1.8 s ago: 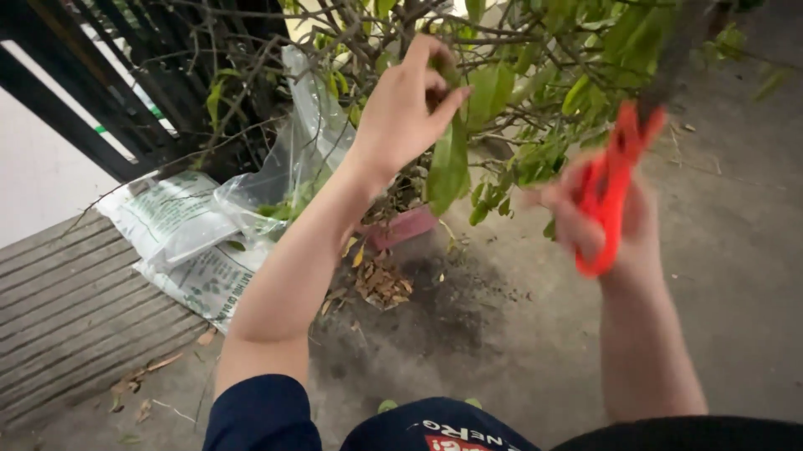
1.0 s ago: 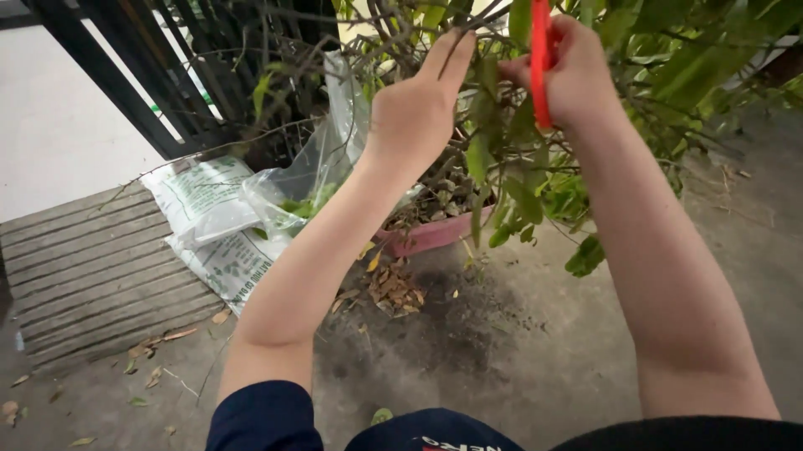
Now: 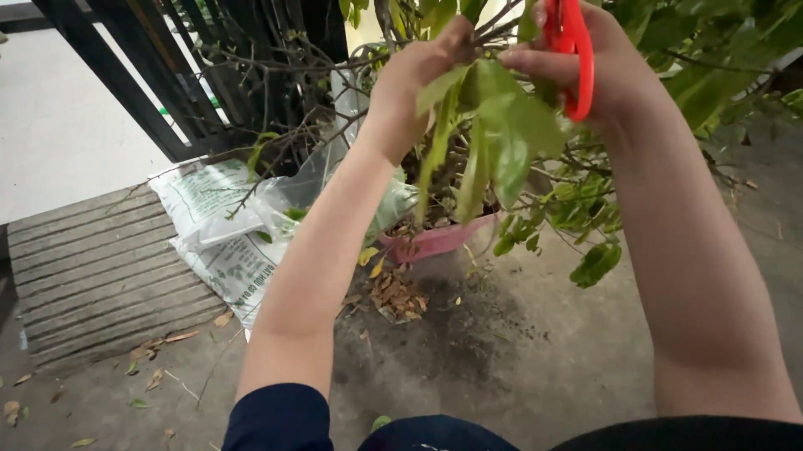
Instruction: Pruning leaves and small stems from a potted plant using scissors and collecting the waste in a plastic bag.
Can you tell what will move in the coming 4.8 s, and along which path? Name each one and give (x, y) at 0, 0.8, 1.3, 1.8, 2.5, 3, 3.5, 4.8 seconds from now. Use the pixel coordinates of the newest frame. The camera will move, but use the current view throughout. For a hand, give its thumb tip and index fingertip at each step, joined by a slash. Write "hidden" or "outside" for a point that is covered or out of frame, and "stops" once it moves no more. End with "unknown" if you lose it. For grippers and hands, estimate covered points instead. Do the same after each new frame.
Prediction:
red-handled scissors: (571, 31) (692, 117) (601, 101) (569, 128) (531, 144) (594, 78) (510, 52) (518, 63)
left hand: (458, 74)/(468, 43) (453, 91)/(484, 72) (439, 113)/(467, 88) (442, 109)/(452, 96) (438, 130)/(446, 117) (441, 111)/(465, 110) (460, 119)/(467, 102) (461, 116)/(474, 107)
right hand: (504, 64)/(538, 40) (610, 183)/(634, 173) (584, 163)/(610, 143) (615, 179)/(585, 120) (587, 191)/(556, 124) (564, 124)/(586, 92) (490, 106)/(504, 69) (556, 109)/(543, 47)

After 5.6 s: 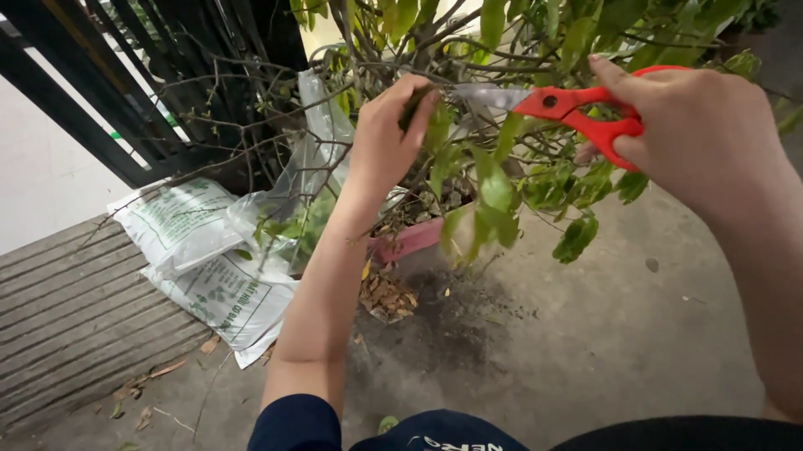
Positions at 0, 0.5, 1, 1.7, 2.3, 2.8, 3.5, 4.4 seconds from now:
red-handled scissors: (556, 104) (544, 110) (541, 114) (542, 115) (538, 114) (536, 113) (525, 124) (525, 128)
left hand: (433, 101)/(437, 104) (434, 95)/(437, 95) (433, 91)/(435, 89) (433, 91)/(435, 88) (431, 91)/(433, 86) (432, 91)/(433, 86) (428, 91)/(432, 85) (400, 97)/(404, 94)
right hand: (628, 126)/(598, 61) (613, 139)/(580, 77) (597, 148)/(561, 106) (587, 155)/(556, 124) (570, 161)/(553, 113) (565, 163)/(549, 114) (589, 156)/(558, 112) (576, 171)/(562, 118)

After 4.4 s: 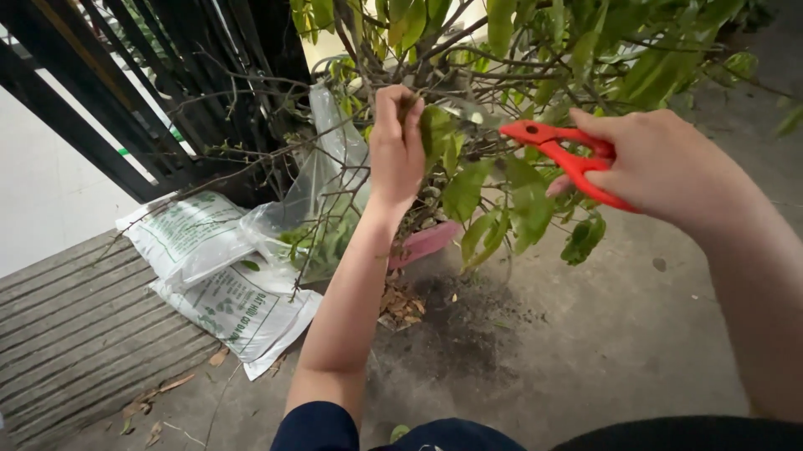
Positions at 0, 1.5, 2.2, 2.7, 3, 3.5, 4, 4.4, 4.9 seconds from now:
red-handled scissors: (537, 134) (471, 142) (483, 145) (518, 134) (519, 179) (519, 108) (506, 131) (507, 139) (492, 135)
bunch of green leaves: (429, 125) (385, 111) (386, 112) (408, 129) (415, 141) (408, 113) (403, 109) stops
left hand: (411, 107)/(415, 104) (354, 103)/(362, 102) (354, 103)/(362, 96) (442, 123)/(420, 115) (435, 142)/(435, 140) (418, 116)/(414, 122) (404, 123)/(409, 120) (403, 122)/(412, 118) (405, 117)/(405, 125)
right hand: (590, 175)/(573, 123) (490, 196)/(513, 113) (506, 196)/(529, 132) (565, 185)/(570, 116) (539, 222)/(543, 171) (573, 148)/(560, 72) (569, 173)/(547, 94) (574, 177)/(548, 104) (601, 158)/(531, 96)

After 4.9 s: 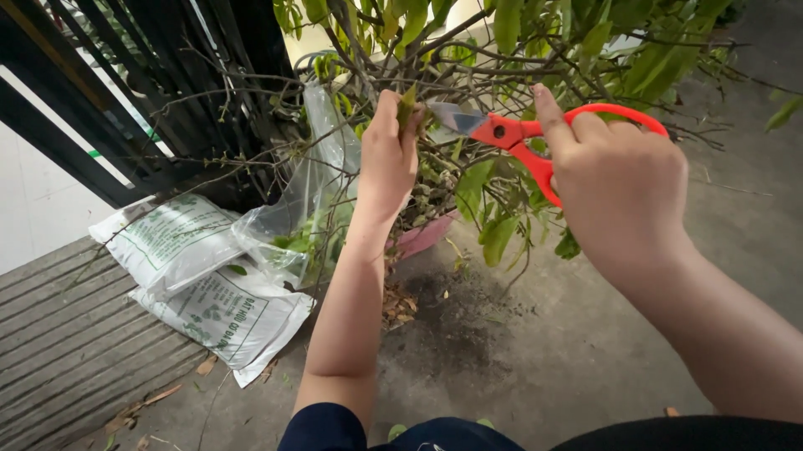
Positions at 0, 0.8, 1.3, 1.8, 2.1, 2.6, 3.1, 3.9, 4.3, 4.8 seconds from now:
red-handled scissors: (507, 133) (607, 172) (538, 363) (393, 330) (347, 225) (371, 252) (359, 247) (375, 252) (357, 262) (365, 267)
clear plastic bag: (305, 209) (305, 209) (305, 209) (305, 209) (306, 214) (317, 217) (320, 229) (320, 233) (338, 233) (321, 239)
bunch of green leaves: (408, 109) (428, 176) (278, 375) (234, 268) (299, 211) hidden hidden (329, 251) (340, 269) hidden
left hand: (413, 115)/(413, 124) (391, 154)/(397, 164) (256, 368)/(257, 378) (208, 260)/(218, 263) (294, 197)/(307, 200) (298, 239)/(295, 213) (310, 262)/(311, 254) (324, 291)/(326, 252) (327, 271)/(328, 269) (333, 284)/(344, 275)
right hand: (621, 155)/(547, 92) (646, 219)/(660, 162) (520, 368)/(537, 359) (376, 356)/(403, 343) (325, 244)/(345, 239) (341, 253)/(365, 250) (337, 247)/(353, 258) (336, 263)/(354, 263) (328, 276)/(341, 273) (330, 278)/(345, 277)

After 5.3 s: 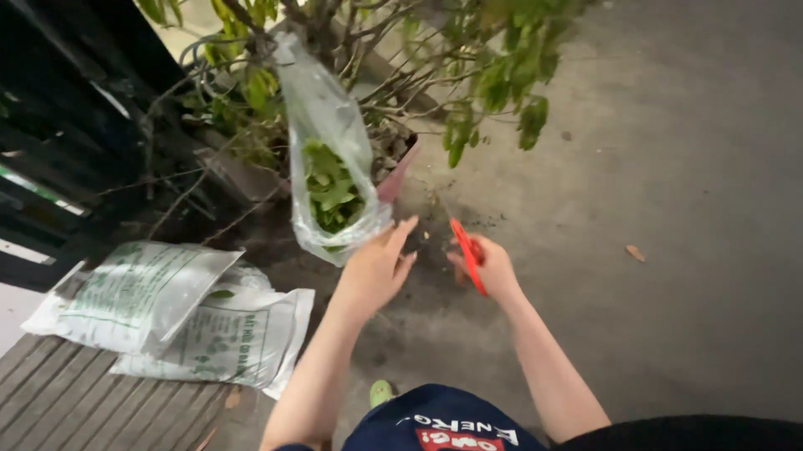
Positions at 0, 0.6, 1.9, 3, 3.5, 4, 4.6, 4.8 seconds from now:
red-handled scissors: (462, 241) (651, 303) (628, 116) outside outside outside outside outside
long green leaf: hidden hidden (531, 11) outside outside outside outside (585, 9)
left hand: (411, 255)/(415, 218) (584, 255)/(575, 245) (496, 8)/outside outside outside outside outside (557, 29)/outside
right hand: (449, 260)/(458, 242) (640, 320)/(643, 305) (631, 139)/(612, 117) outside (634, 5)/outside (629, 6)/outside outside outside

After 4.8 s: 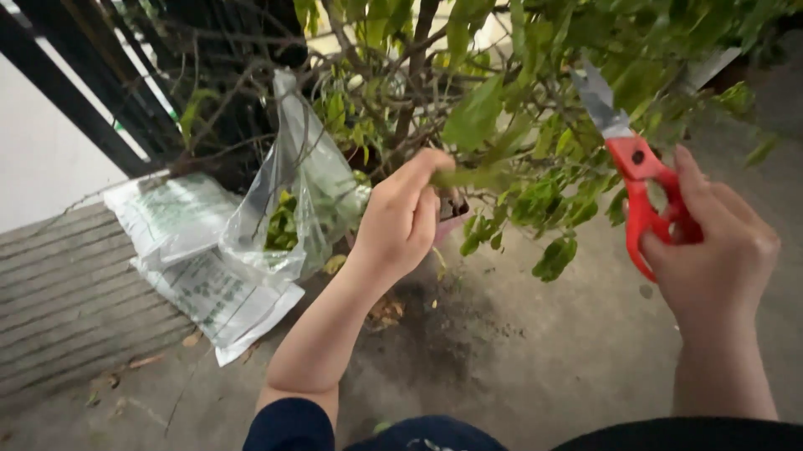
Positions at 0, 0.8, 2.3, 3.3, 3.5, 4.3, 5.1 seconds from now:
red-handled scissors: (640, 163) (576, 291) (558, 140) (553, 131) (548, 129) (574, 184) (664, 270)
long green leaf: (474, 178) (286, 192) hidden hidden hidden hidden hidden
small leaf clipping: hidden hidden (456, 99) (464, 104) (461, 107) (248, 251) (354, 251)
left hand: (429, 183)/(448, 158) (276, 200)/(249, 185) (464, 113)/(457, 114) (468, 111)/(466, 113) (466, 110)/(464, 114) (225, 215)/(226, 221) (377, 267)/(373, 250)
right hand: (659, 212)/(681, 154) (560, 320)/(589, 282) (600, 176)/(605, 120) (628, 117)/(591, 104) (629, 114)/(583, 102) (617, 208)/(611, 173) (640, 283)/(666, 263)

